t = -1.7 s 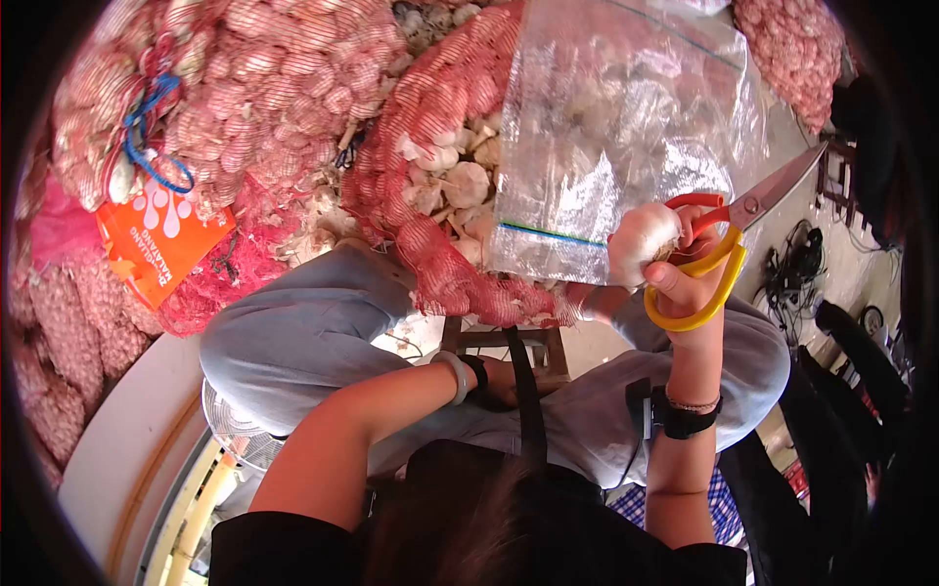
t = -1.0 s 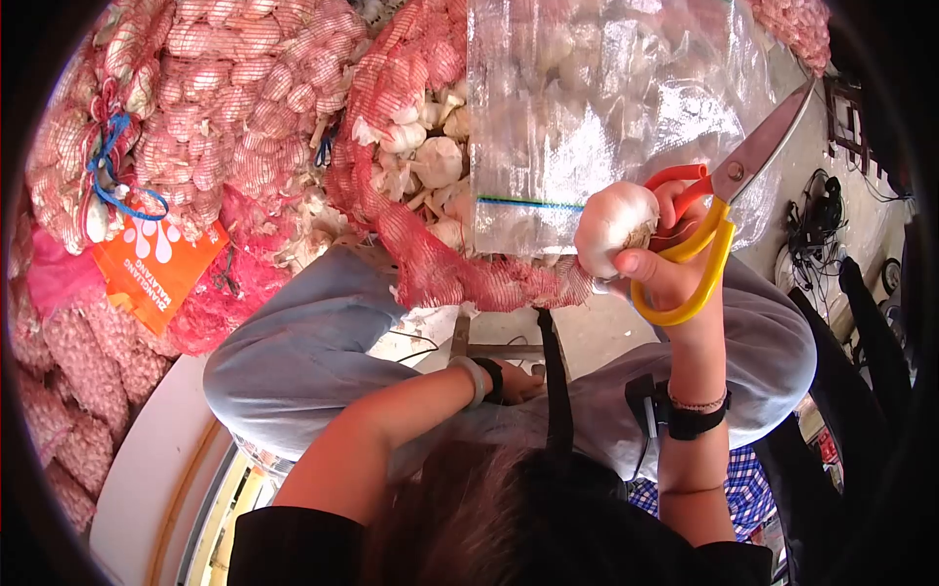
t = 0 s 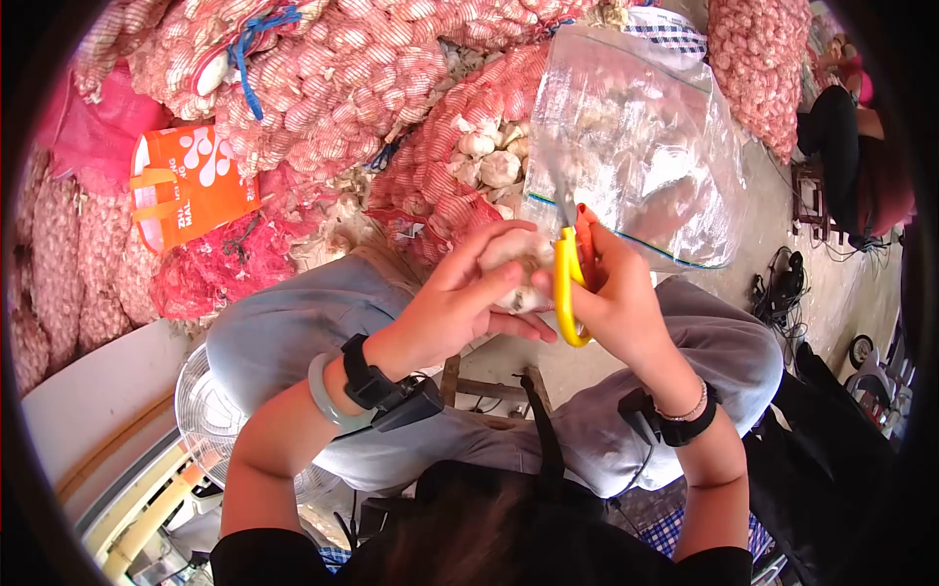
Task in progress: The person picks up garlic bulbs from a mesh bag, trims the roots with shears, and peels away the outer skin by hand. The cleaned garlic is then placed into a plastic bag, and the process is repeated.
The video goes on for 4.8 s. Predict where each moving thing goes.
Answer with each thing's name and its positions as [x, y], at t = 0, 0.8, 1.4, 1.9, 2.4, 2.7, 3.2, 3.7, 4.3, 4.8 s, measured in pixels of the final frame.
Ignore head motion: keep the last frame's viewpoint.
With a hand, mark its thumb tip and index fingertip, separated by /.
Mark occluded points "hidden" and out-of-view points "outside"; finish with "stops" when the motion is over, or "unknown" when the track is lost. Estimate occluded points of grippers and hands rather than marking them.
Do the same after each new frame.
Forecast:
scissors with yellow and orange handles: [572, 246] [534, 315] [533, 311] [534, 318] [540, 310] [540, 306] [545, 294] [537, 301] [543, 296] [545, 294]
white peeled garlic bulb: [518, 268] [415, 316] [412, 319] [419, 317] [428, 315] [431, 301] [432, 290] [434, 292] [438, 296] [421, 295]
left hand: [515, 265]/[531, 229] [382, 249]/[432, 296] [390, 250]/[432, 303] [390, 246]/[437, 294] [419, 269]/[449, 305] [413, 263]/[452, 277] [410, 262]/[444, 259] [416, 265]/[440, 265] [419, 268]/[444, 268] [392, 251]/[433, 259]
right hand: [533, 279]/[562, 256] [523, 357]/[558, 295] [535, 338]/[562, 300] [534, 345]/[554, 296] [549, 336]/[568, 299] [535, 337]/[560, 283] [539, 324]/[565, 277] [531, 336]/[555, 281] [540, 316]/[555, 281] [532, 329]/[559, 274]

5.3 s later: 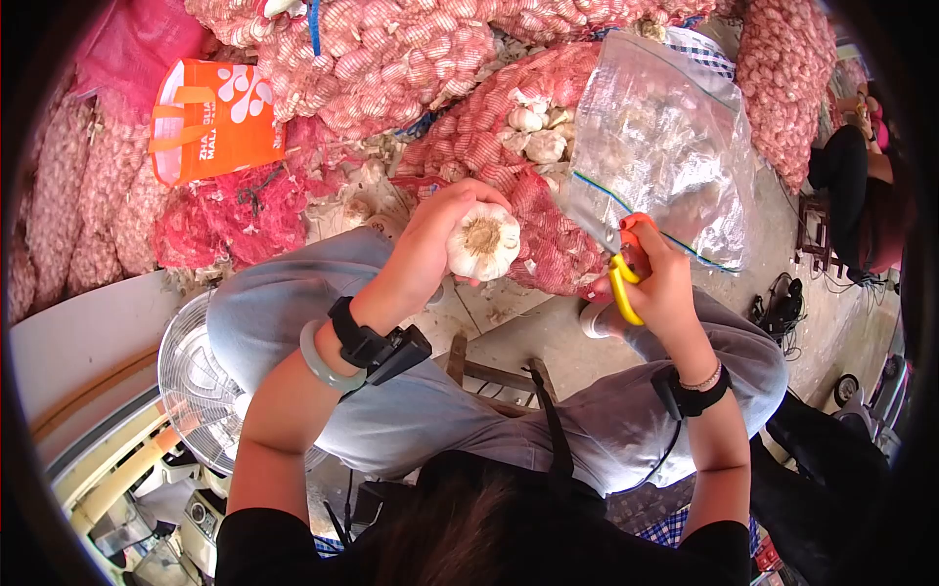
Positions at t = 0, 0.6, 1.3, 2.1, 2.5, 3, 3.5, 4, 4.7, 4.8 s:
scissors with yellow and orange handles: [618, 253] [603, 257] [620, 246] [595, 267] [587, 274] [585, 275] [581, 279] [636, 215] [605, 148] [621, 145]
white peeled garlic bulb: [483, 242] [486, 254] [538, 246] [488, 253] [490, 278] [488, 280] [485, 286] [488, 272] [509, 266] [507, 253]
left hand: [466, 188]/[503, 206] [479, 198]/[513, 230] [536, 263]/[553, 224] [466, 178]/[522, 227] [484, 198]/[525, 258] [491, 197]/[521, 260] [491, 205]/[515, 269] [501, 228]/[508, 264] [529, 244]/[528, 259] [521, 220]/[528, 240]
right hand: [594, 279]/[625, 243] [597, 275]/[622, 247] [581, 276]/[594, 263] [583, 308]/[617, 244] [584, 296]/[617, 250] [586, 290]/[621, 258] [584, 294]/[615, 263] [627, 227]/[646, 221] [601, 175]/[621, 167] [611, 170]/[633, 167]

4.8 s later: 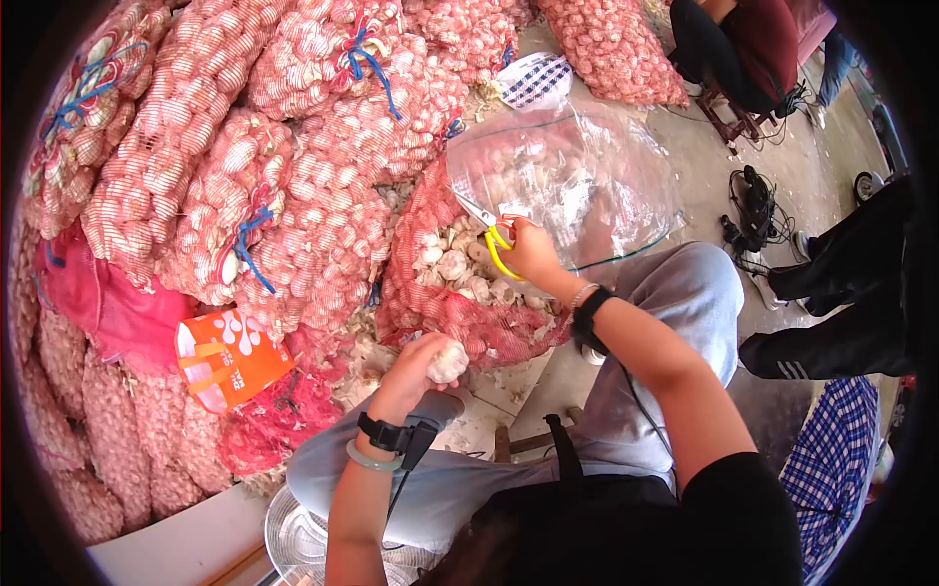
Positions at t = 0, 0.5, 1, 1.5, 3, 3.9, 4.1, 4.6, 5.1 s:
scissors with yellow and orange handles: [493, 227] [561, 211] [620, 200] [690, 189] [648, 178] [474, 322] [469, 302] [486, 298] [480, 288]
white peeled garlic bulb: [446, 360] [496, 197] [561, 211] hidden hidden hidden hidden hidden hidden
garlic bulb with loose tan skin: hidden hidden hidden hidden hidden [368, 338] [391, 354] [441, 337] [456, 336]
clear plastic zip bag: [563, 188] [585, 190] [582, 195] [573, 159] [605, 152] [550, 194] [545, 189] [539, 206] [541, 204]
left hand: [441, 336]/[456, 344] [466, 183]/[501, 180] [549, 186]/[561, 193] [559, 168]/[561, 141] [377, 377]/[363, 366] [340, 322]/[361, 320] [382, 332]/[378, 329] [431, 326]/[430, 304] [433, 318]/[445, 305]
right hand: [499, 250]/[513, 234] [541, 238]/[552, 206] [606, 211]/[621, 197] [660, 172]/[681, 169] [604, 194]/[621, 190] [493, 348]/[488, 314] [463, 338]/[469, 316] [453, 350]/[474, 320] [458, 323]/[474, 308]

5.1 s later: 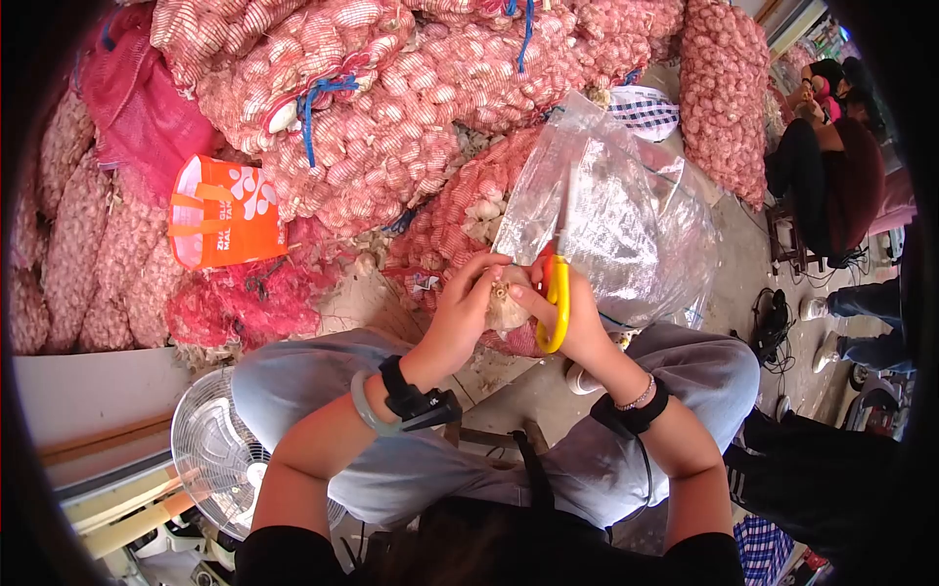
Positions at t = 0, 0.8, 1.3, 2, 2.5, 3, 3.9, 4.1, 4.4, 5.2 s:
scissors with yellow and orange handles: [558, 264] [463, 198] [493, 196] [505, 202] stops
garlic bulb with loose tan skin: [505, 299] [387, 260] [377, 252] [416, 289] [445, 300] [459, 296] [472, 288] [479, 298] [482, 299] [474, 305]
left hand: [491, 269]/[506, 263] [366, 244]/[382, 227] [353, 240]/[366, 216] [402, 274]/[411, 251] [412, 263]/[432, 263] [411, 254]/[415, 234] [496, 321]/[465, 262] [496, 321]/[469, 262] [503, 332]/[484, 272] [458, 277]/[467, 263]
right hand: [516, 287]/[538, 280] [451, 217]/[460, 209] [499, 217]/[510, 212] [428, 291]/[423, 258] [469, 282]/[460, 273] [467, 285]/[463, 267] [506, 262]/[479, 254] [501, 271]/[483, 264] [512, 262]/[489, 266] [489, 287]/[482, 261]

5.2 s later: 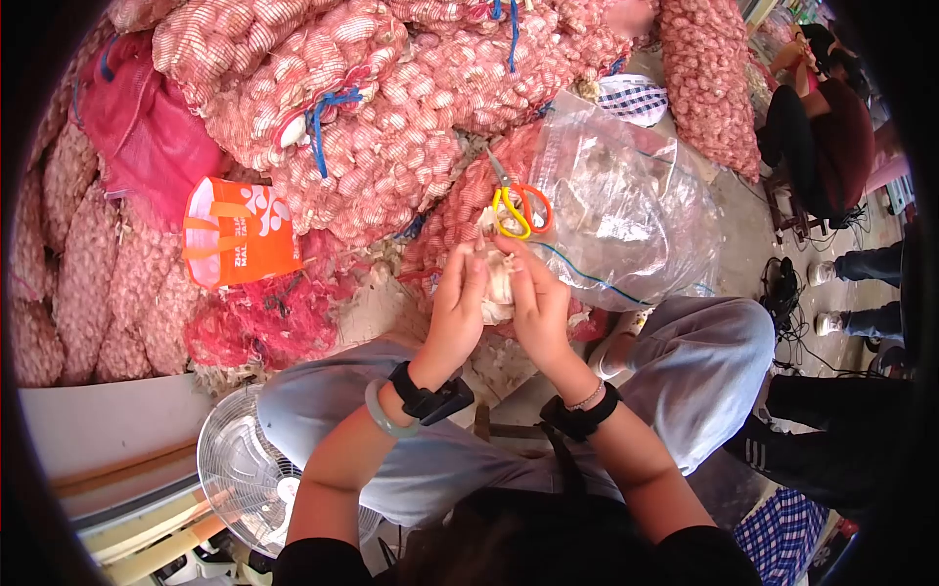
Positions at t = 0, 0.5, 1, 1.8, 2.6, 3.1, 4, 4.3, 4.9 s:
garlic bulb with loose tan skin: [497, 286] [495, 292] [505, 278] [497, 284] [495, 289] [513, 289] [504, 285] [503, 289] [522, 284]
left hand: [480, 261]/[487, 248] [462, 260]/[483, 256] [503, 266]/[498, 233] [479, 272]/[485, 241] [495, 276]/[498, 248] [501, 282]/[509, 254] [495, 270]/[497, 259] [480, 265]/[501, 268] [477, 253]/[478, 247]
right hand: [510, 266]/[501, 243] [518, 258]/[511, 252] [528, 252]/[522, 233] [522, 261]/[514, 252] [513, 276]/[517, 259] [536, 251]/[539, 253] [531, 303]/[526, 252] [517, 320]/[523, 251] [521, 320]/[533, 265]

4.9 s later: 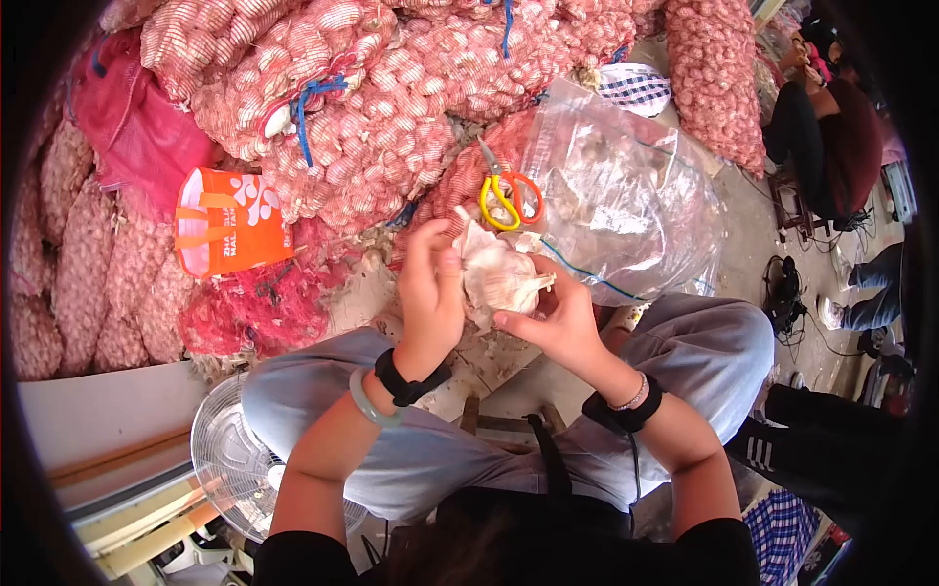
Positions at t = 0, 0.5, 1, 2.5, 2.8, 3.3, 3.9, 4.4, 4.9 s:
garlic bulb with loose tan skin: [500, 278] [521, 282] [515, 279] [517, 292] [506, 299] [505, 305] [504, 294] [519, 271] [518, 280]
left hand: [451, 246]/[453, 239] [519, 300]/[521, 254] [516, 307]/[524, 302] [452, 253]/[463, 252] [491, 282]/[501, 273] [482, 277]/[496, 296] [476, 274]/[480, 261] [511, 307]/[492, 301] [515, 298]/[486, 291]
right hand: [496, 317]/[515, 258] [495, 313]/[544, 272] [500, 321]/[532, 259] [538, 284]/[510, 271] [527, 290]/[510, 277] [524, 285]/[513, 263] [510, 296]/[495, 276] [546, 263]/[505, 285] [548, 265]/[506, 286]

